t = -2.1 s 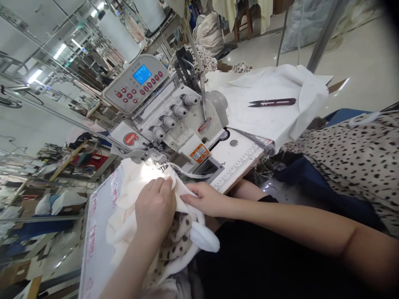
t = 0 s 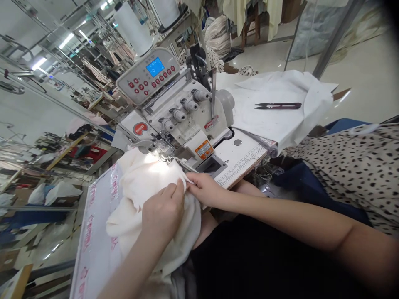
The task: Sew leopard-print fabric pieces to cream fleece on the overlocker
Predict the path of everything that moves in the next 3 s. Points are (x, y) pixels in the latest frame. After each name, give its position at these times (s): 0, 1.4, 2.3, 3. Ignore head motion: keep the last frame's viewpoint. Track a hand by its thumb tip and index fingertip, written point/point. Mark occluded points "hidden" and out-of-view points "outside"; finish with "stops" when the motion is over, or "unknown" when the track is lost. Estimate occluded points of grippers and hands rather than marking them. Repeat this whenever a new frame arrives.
cream fleece piece with leopard-print panel: (147, 203) (146, 224) (168, 275) (169, 283)
left hand: (179, 191)/(181, 181) outside/(141, 292) outside outside
right hand: (185, 185)/(190, 191) (177, 252)/(173, 236) outside outside

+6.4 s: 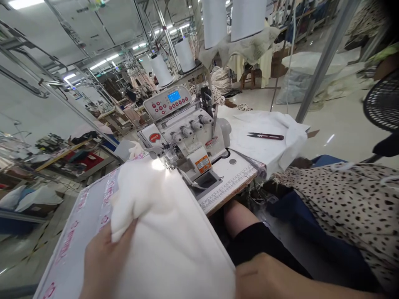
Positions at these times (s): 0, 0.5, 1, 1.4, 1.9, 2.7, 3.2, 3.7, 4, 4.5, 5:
cream fleece piece with leopard-print panel: (165, 228) (158, 221) (150, 205) (146, 193) (141, 178) (129, 169) (125, 169) (120, 170) (118, 177) (59, 289) (115, 281)
left hand: (132, 221)/(128, 221) (125, 202)/(120, 202) (119, 182)/(111, 178) (117, 171)/(109, 170) (118, 157)/(109, 158) (165, 182)/(171, 177) (162, 170)/(165, 175) (152, 155)/(152, 158) (117, 190)/(121, 188) outside outside/(78, 294)
right hand: outside (230, 256)/(224, 268) (206, 228)/(210, 234) (196, 211)/(201, 213) (184, 193)/(188, 194) (179, 177)/(175, 177) (191, 183)/(185, 178) (204, 184)/(201, 186) (203, 186)/(202, 188) (190, 224)/(183, 227) (185, 239)/(177, 244)

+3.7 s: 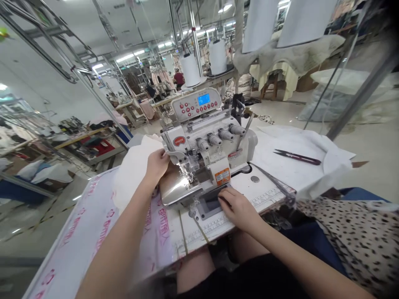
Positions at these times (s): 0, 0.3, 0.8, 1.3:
cream fleece piece with leopard-print panel: (136, 169) (135, 178) outside outside
left hand: (170, 158)/(169, 160) (133, 194)/(135, 190) unknown
right hand: (222, 200)/(217, 201) (220, 201)/(218, 204) (206, 247)/(198, 249) (197, 263)/(187, 267)

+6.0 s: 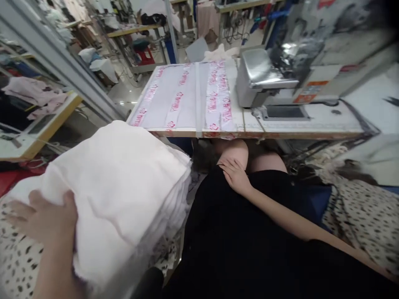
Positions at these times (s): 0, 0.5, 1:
right hand: (225, 172)/(218, 167) (246, 180)/(239, 171) (254, 181)/(246, 172)

